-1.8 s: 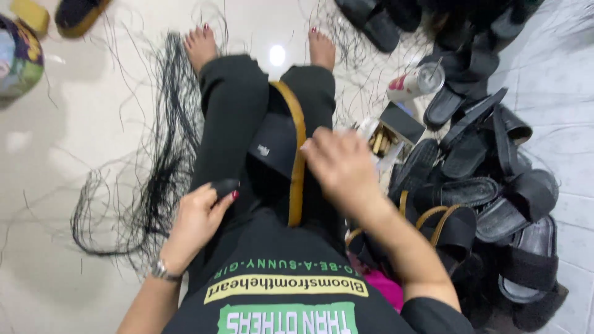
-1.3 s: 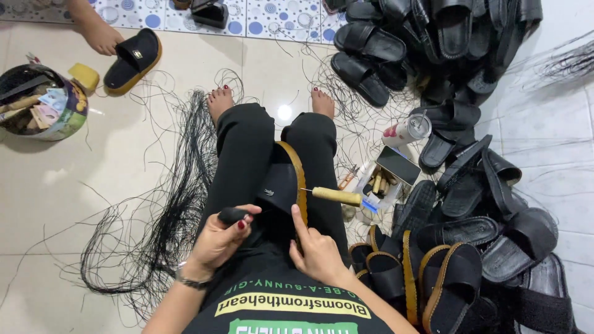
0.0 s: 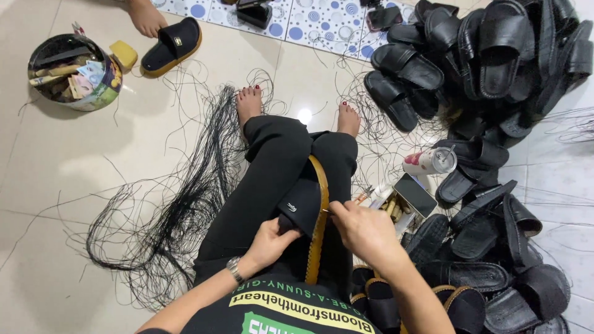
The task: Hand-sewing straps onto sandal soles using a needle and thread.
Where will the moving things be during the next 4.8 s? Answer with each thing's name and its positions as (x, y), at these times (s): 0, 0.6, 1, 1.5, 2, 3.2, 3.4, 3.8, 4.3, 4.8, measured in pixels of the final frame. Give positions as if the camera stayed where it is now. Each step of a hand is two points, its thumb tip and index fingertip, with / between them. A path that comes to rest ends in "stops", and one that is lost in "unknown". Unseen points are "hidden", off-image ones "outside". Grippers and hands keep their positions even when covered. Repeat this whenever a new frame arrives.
wooden-handled sewing awl: (345, 215) (351, 231) (366, 240) (345, 221) (392, 240) (356, 243) (399, 244) (485, 259) (372, 234) (366, 214)
black sewing thread strand: (325, 211) (291, 242) (296, 246) (280, 242) (267, 239) (332, 228) (333, 230) (335, 236) (337, 243) (331, 224)
left hand: (297, 235)/(301, 228) (281, 246)/(286, 241) (286, 254)/(289, 247) (299, 237)/(297, 233) (261, 244)/(260, 233) (264, 241)/(261, 229) (237, 237)/(232, 233) (237, 246)/(221, 262) (263, 282)/(280, 271) (277, 280)/(252, 296)
right hand: (336, 218)/(338, 214) (347, 236)/(335, 213) (307, 245)/(309, 244) (339, 222)/(341, 223) (396, 251)/(377, 232) (343, 237)/(342, 227) (392, 224)/(389, 221) (468, 247)/(477, 232) (346, 241)/(345, 241) (342, 209)/(342, 214)

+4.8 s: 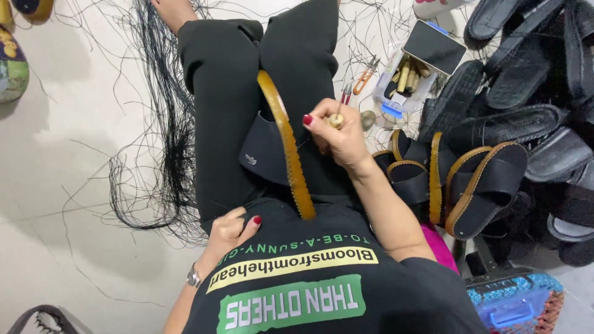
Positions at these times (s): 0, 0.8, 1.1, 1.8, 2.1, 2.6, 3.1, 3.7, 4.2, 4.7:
black slide sandal with tan sole: (276, 147) (276, 147) (276, 147) (281, 145) (281, 150) (255, 144) (255, 144) (261, 149) (266, 147) (266, 147)
wooden-handled sewing awl: (336, 120) (366, 123) (337, 139) (317, 147) (317, 147) (311, 143) (319, 136) (308, 149) (312, 151) (310, 146)
black sewing thread strand: (302, 141) hidden hidden hidden hidden hidden (256, 184) (233, 190) (218, 194) hidden
left hand: (261, 219)/(241, 241) (182, 176)/(153, 146) (282, 190)/(253, 117) (292, 179)/(274, 127) (302, 175)/(271, 138) (233, 217)/(236, 211) (257, 191)/(259, 184) (270, 175)/(266, 175) (185, 206)/(176, 203) (237, 229)/(231, 195)
right hand: (309, 119)/(311, 125) (366, 127)/(363, 117) (337, 149)/(318, 125) (321, 151)/(301, 128) (311, 145)/(301, 135) (308, 141)/(301, 140) (254, 179)/(256, 177) (308, 160)/(303, 155) (321, 158)/(308, 138) (306, 146)/(300, 139)

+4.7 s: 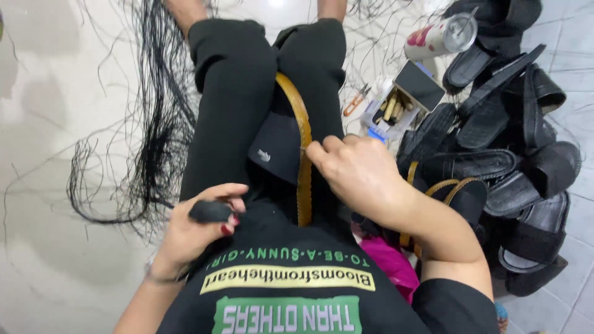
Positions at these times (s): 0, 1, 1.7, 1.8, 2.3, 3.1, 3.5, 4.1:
wooden-handled sewing awl: (334, 154) (333, 159) (363, 166) (379, 166) (368, 160) (358, 159) (348, 146) (353, 159)
black sewing thread strand: hidden hidden (238, 170) (240, 171) (319, 152) (320, 156) (269, 193) hidden
left hand: (240, 229)/(238, 193) (275, 185)/(273, 185) (225, 178)/(220, 167) (226, 178)/(221, 166) (232, 178)/(227, 168) (255, 212)/(255, 210) (262, 198)/(238, 218) (184, 170)/(150, 143)
right hand: (327, 154)/(320, 146) (323, 164)/(318, 159) (334, 185)/(332, 183) (340, 181)/(341, 164) (361, 159)/(349, 141) (332, 158)/(331, 148) (322, 143)/(324, 149) (355, 168)/(335, 144)

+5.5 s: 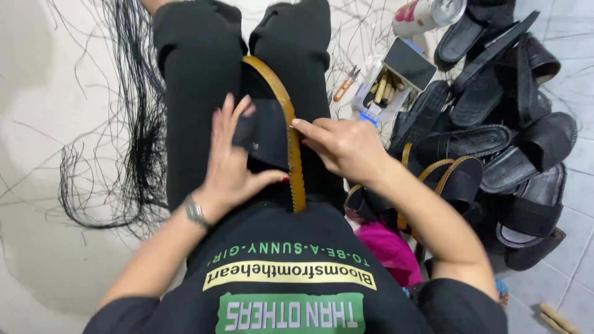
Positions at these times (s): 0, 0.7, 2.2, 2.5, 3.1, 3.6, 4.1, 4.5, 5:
wooden-handled sewing awl: (320, 133) hidden (394, 181) (288, 88) (340, 123) (325, 151) (472, 113) (344, 155) (334, 142)
black sewing thread strand: hidden hidden (251, 176) (241, 163) (299, 138) (304, 142) (321, 141) (315, 143) (255, 194)
left hand: (285, 176)/(249, 116) (274, 197)/(260, 174) (242, 182)/(240, 172) (238, 172)/(233, 157) (235, 179)/(230, 161) (225, 182)/(218, 170) (182, 173)/(171, 191) (255, 217)/(262, 205) (259, 203)/(237, 224)
right hand: (311, 141)/(299, 125) (333, 113)/(323, 101) (376, 194)/(367, 164) (278, 99)/(275, 56) (317, 138)/(317, 137) (331, 147)/(321, 136) (452, 110)/(468, 98) (321, 140)/(325, 150) (305, 145)/(309, 149)

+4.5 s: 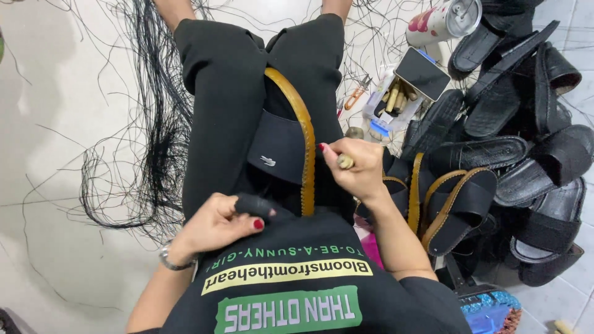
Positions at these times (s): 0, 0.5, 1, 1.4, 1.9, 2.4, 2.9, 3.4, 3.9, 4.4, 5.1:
black slide sandal with tan sole: (287, 144) (287, 144) (287, 144) (287, 154) (283, 166) (265, 175) (272, 176) (272, 176) (273, 165) (284, 146) (284, 146)
wooden-handled sewing awl: (345, 161) (336, 149) (334, 150) (338, 154) (331, 152) (329, 153) (332, 194) (332, 194) (314, 165) (358, 182) (330, 167)
black sewing thread strand: (316, 150) (258, 199) hidden hidden hidden hidden hidden (270, 194) (294, 170) (317, 146) (238, 167)
left hand: (257, 222)/(264, 210) (262, 208)/(241, 229) (213, 166)/(158, 107) (290, 196)/(274, 144) (299, 192)/(275, 151) (286, 192)/(260, 151) (230, 213)/(237, 202) (261, 195)/(262, 195) (281, 182)/(274, 179) (217, 176)/(208, 164) (227, 177)/(220, 165)
right hand: (322, 147)/(326, 157) (307, 152)/(311, 156) (333, 161)/(305, 140) (339, 161)/(310, 146) (326, 164)/(312, 152) (319, 162)/(298, 145) outside/(285, 325) (280, 184)/(280, 176) (318, 151)/(318, 155) (339, 175)/(343, 145) (334, 140)/(324, 135)

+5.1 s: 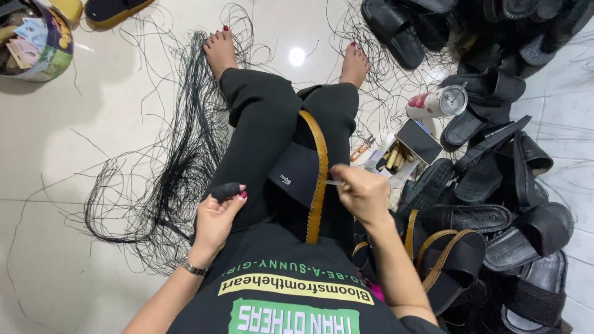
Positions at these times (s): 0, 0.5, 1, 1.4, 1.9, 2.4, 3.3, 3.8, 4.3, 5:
wooden-handled sewing awl: (347, 185) (473, 189) (371, 182) (348, 172) (366, 171) (355, 188) (352, 175) (401, 162) (400, 144) (396, 138)
black sewing thread strand: (258, 186) (240, 189) (328, 178) (270, 208) (352, 171) (337, 200) (329, 181) hidden hidden hidden
left hand: (244, 194)/(241, 182) (199, 199)/(192, 191) (270, 217)/(270, 221) (271, 227)/(247, 245) (202, 186)/(195, 189) (329, 209)/(307, 221) (315, 204)/(315, 210) (298, 209)/(294, 146) (302, 208)/(307, 137) (304, 206)/(309, 136)
right hand: (345, 173)/(337, 166) (466, 181)/(478, 172) (348, 182)/(347, 187) (332, 166)/(333, 175) (383, 162)/(380, 160) (344, 208)/(339, 198) (337, 194)/(337, 185) (377, 187)/(367, 157) (358, 175)/(345, 160) (365, 180)/(346, 155)

